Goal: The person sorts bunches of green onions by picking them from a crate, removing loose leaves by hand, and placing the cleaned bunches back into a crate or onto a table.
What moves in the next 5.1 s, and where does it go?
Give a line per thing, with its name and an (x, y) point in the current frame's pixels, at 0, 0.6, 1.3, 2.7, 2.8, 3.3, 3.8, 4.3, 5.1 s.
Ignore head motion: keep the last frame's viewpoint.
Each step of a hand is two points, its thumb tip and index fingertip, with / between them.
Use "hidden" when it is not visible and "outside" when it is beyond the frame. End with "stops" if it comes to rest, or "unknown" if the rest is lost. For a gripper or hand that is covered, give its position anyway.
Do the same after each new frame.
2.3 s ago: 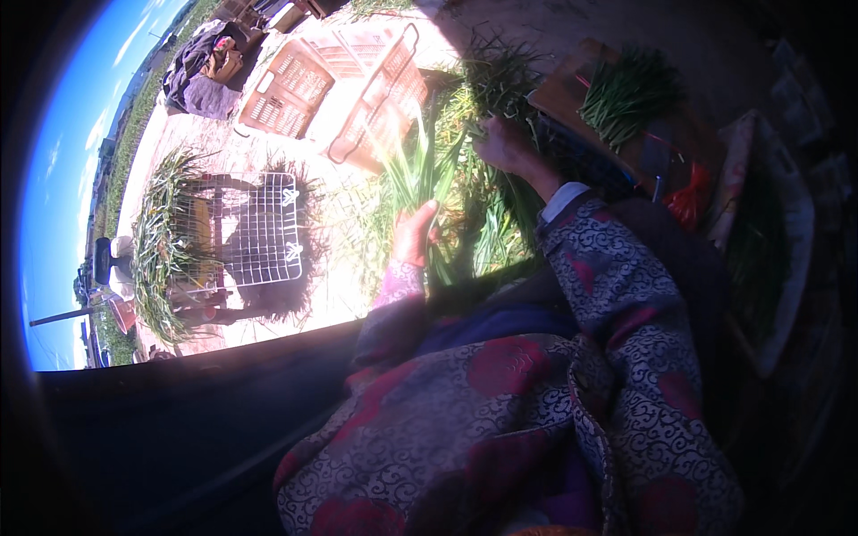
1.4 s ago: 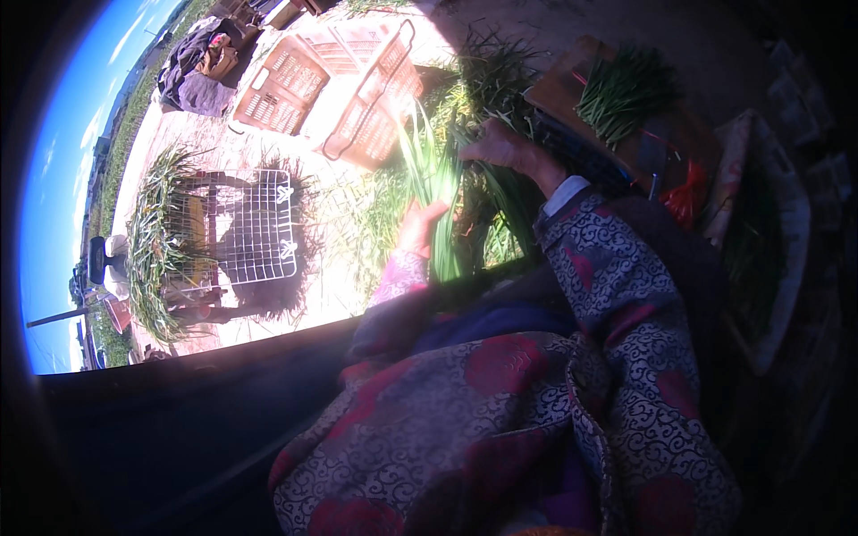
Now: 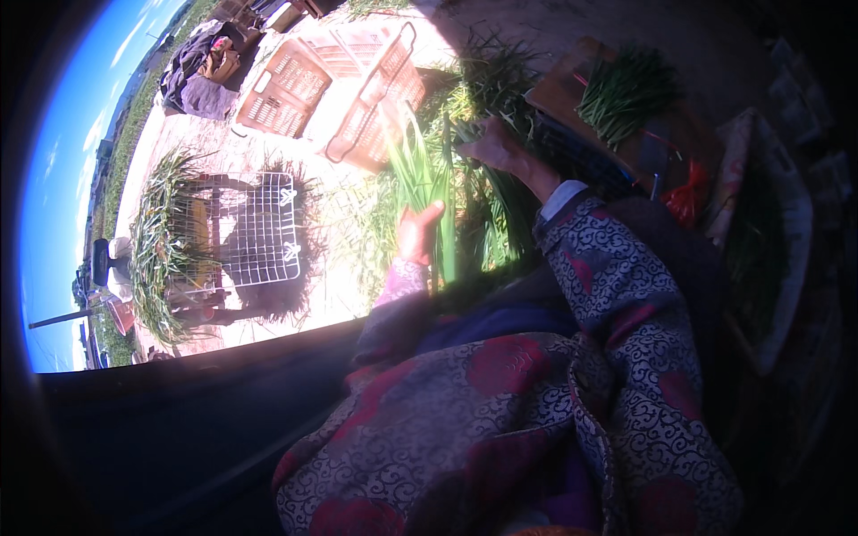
bunch of green onions with white stems: (499, 185) (495, 194) (499, 176) (506, 175) (498, 171) (484, 195) (487, 196) (505, 177) (483, 197)
small handful of green onions: (421, 181) (431, 188) (412, 183) (419, 176) (427, 177) (429, 167) (438, 173) (414, 183) (430, 171)
left hand: (439, 203)/(436, 192) (450, 207)/(440, 190) (436, 206)/(432, 195) (433, 197)/(441, 194) (440, 195)/(452, 192) (439, 174)/(436, 167) (448, 190)/(444, 176) (435, 197)/(429, 187) (441, 185)/(448, 183)
right hand: (460, 151)/(462, 142) (454, 157)/(468, 157) (482, 138)/(485, 131) (472, 125)/(474, 114) (463, 130)/(467, 116) (455, 170)/(458, 154) (460, 170)/(464, 161) (473, 137)/(485, 124) (448, 164)/(454, 156)

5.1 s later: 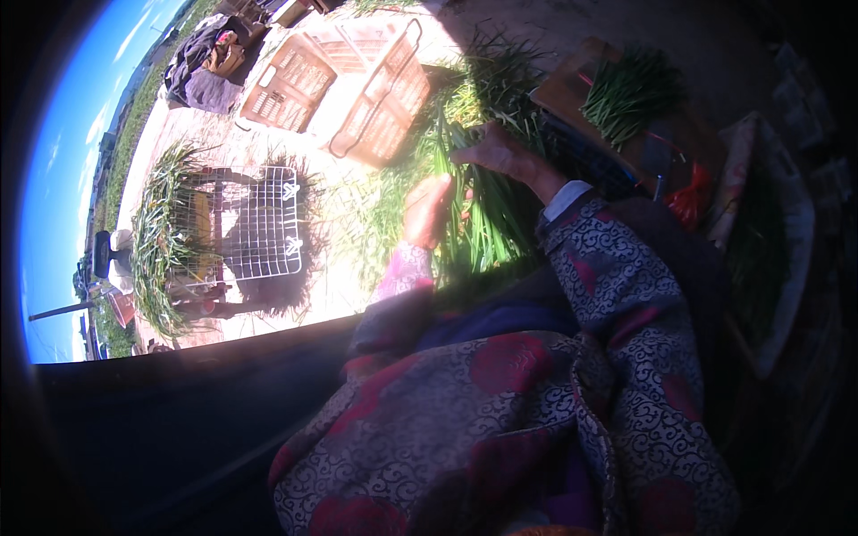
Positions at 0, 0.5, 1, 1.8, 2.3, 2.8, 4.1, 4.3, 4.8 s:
bunch of green onions with white stems: (489, 193) (485, 198) (514, 189) (488, 193) (515, 170) (493, 185) (520, 171) (492, 191) (488, 195)
small handful of green onions: (437, 165) (428, 160) (390, 207) (443, 175) (441, 179) (448, 173) (432, 177) (446, 179) (448, 183)
left hand: (448, 180)/(455, 178) (432, 172)/(431, 172) (345, 175)/(357, 169) (457, 184)/(453, 177) (450, 186)/(450, 180) (457, 183)/(457, 178) (459, 187)/(454, 182) (468, 186)/(468, 180) (458, 187)/(464, 188)
right hand: (455, 158)/(461, 151) (455, 164)/(465, 157) (477, 159)/(482, 151) (456, 159)/(464, 146) (487, 125)/(500, 112) (460, 151)/(472, 132) (485, 135)/(501, 108) (462, 156)/(473, 131) (455, 163)/(457, 153)

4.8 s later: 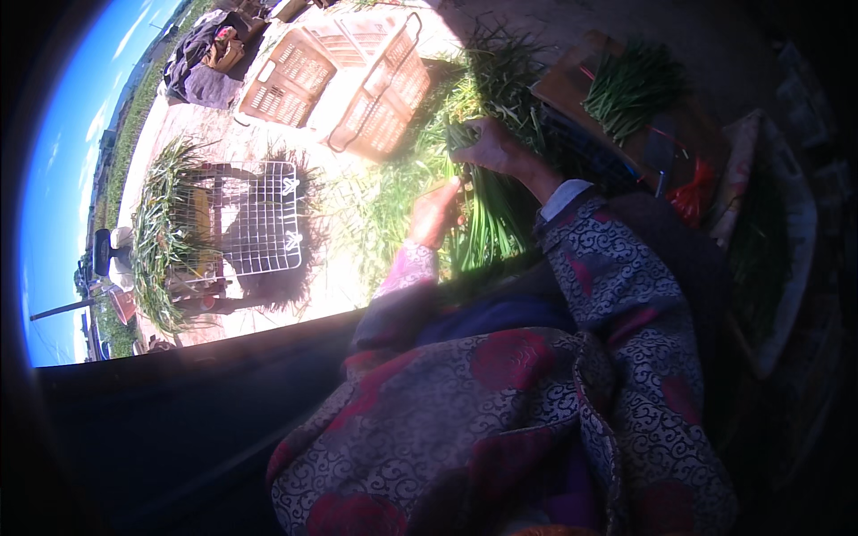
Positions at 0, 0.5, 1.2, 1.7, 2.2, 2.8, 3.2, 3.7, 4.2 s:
bunch of green onions with white stems: (485, 190) (510, 169) (496, 193) (514, 169) (501, 191) (528, 170) (495, 192) (496, 187) (522, 161)
small handful of green onions: (445, 178) (424, 182) (436, 176) (419, 190) (431, 184) (433, 182) (439, 184) (452, 180) hidden
left hand: (455, 182)/(462, 183) (437, 187)/(443, 189) (443, 189)/(445, 188) (418, 199)/(420, 201) (439, 196)/(441, 197) (429, 196)/(431, 195) (439, 192)/(443, 189) (455, 192)/(456, 191) (435, 224)/(427, 211)
right hand: (452, 158)/(454, 148) (482, 125)/(494, 105) (462, 160)/(465, 151) (486, 122)/(500, 112) (458, 158)/(466, 158) (497, 122)/(503, 112) (454, 158)/(462, 158) (458, 151)/(464, 137) (485, 107)/(487, 98)

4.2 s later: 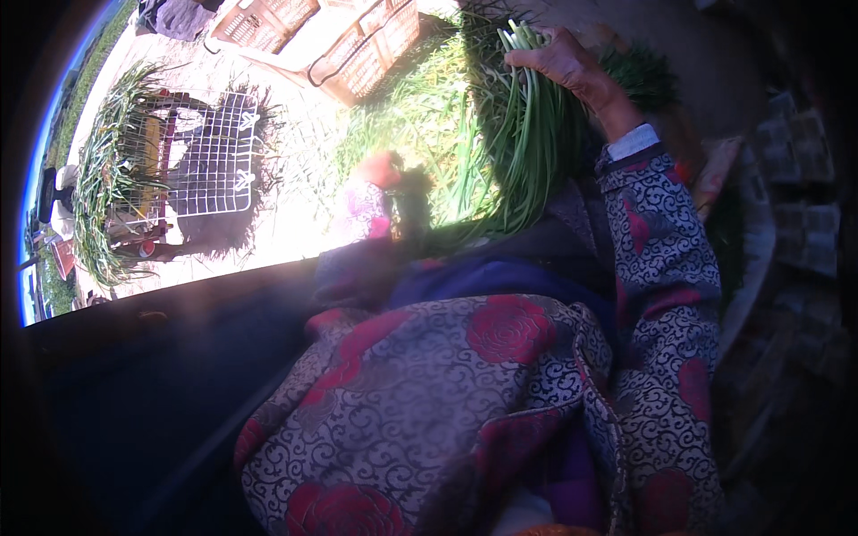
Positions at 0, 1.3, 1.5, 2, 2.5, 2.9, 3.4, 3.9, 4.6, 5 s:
bunch of green onions with white stems: (534, 118) (499, 44) (468, 79) (400, 105) (368, 100) (378, 89) (383, 90) (380, 95) (387, 96) (381, 102)
left hand: (410, 172)/(402, 157) (411, 166)/(521, 140) (402, 129)/(501, 121) (421, 116)/(438, 107) (388, 103)/(398, 90) (409, 103)/(419, 92) (410, 101)/(417, 90) (404, 103)/(416, 92) (407, 105)/(422, 93) (392, 109)/(413, 90)
right hand: (512, 57)/(511, 50) outside (437, 33)/(438, 7) (417, 216)/(393, 203) (418, 251)/(413, 236) (415, 159)/(418, 143) (467, 177)/(466, 168) (448, 238)/(440, 228) (444, 187)/(444, 179) (470, 175)/(468, 166)

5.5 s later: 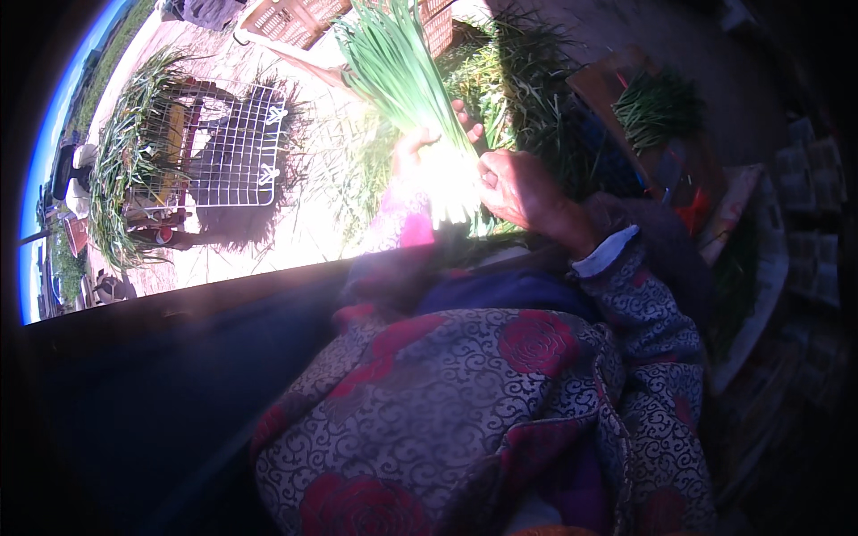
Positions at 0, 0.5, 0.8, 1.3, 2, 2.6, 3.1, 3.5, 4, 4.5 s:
bunch of green onions with white stems: (422, 114) (420, 118) (414, 112) (472, 98) (621, 43) (652, 112) (644, 100) (647, 98) (667, 103) (664, 103)
left hand: (431, 135)/(458, 107) (430, 131)/(450, 116) (438, 131)/(450, 115) (500, 144)/(497, 126) (574, 116)/(573, 93) (643, 118)/(635, 100) (639, 122)/(631, 73) (627, 110)/(620, 62) (664, 129)/(670, 91) (683, 216)/(704, 199)
right hand: (476, 184)/(492, 181) (485, 191)/(496, 189) (530, 204)/(533, 196) (473, 132)/(483, 111) (619, 52)/(611, 44) (681, 155)/(678, 149) (645, 141)/(647, 126) (727, 214)/(730, 208) (713, 336)/(730, 353) (704, 338)/(723, 349)

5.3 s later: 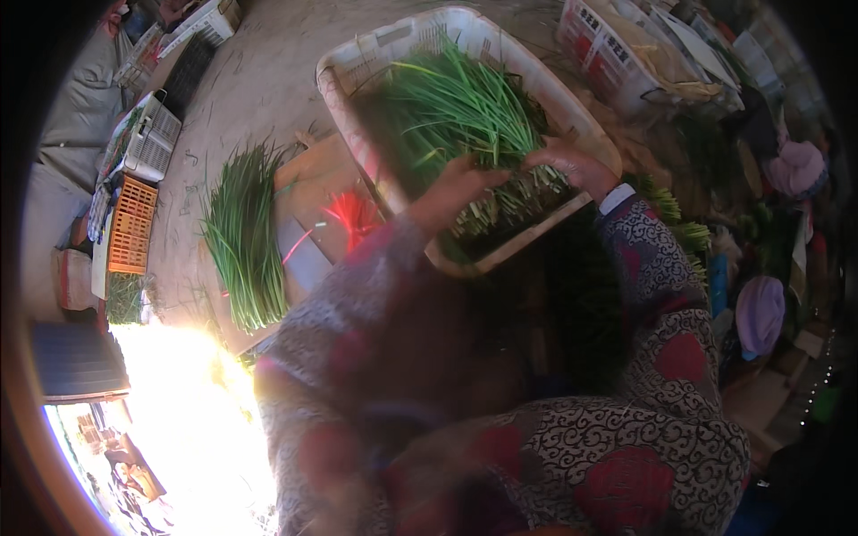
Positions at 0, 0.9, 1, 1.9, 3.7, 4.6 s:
thick leafy bunch of green onions: (480, 134) (325, 172) (265, 199) (202, 439) (287, 482) (295, 464)
left hand: (497, 183)/(492, 173) (329, 224)/(346, 188) (252, 303)/(272, 240) (298, 508)/(273, 477) (330, 520)/(312, 508) (340, 502)/(322, 496)
right hand: (534, 168)/(520, 151) (423, 360)/(403, 248) (409, 399)/(370, 282) outside (248, 488)/(249, 476) (230, 429)/(231, 421)

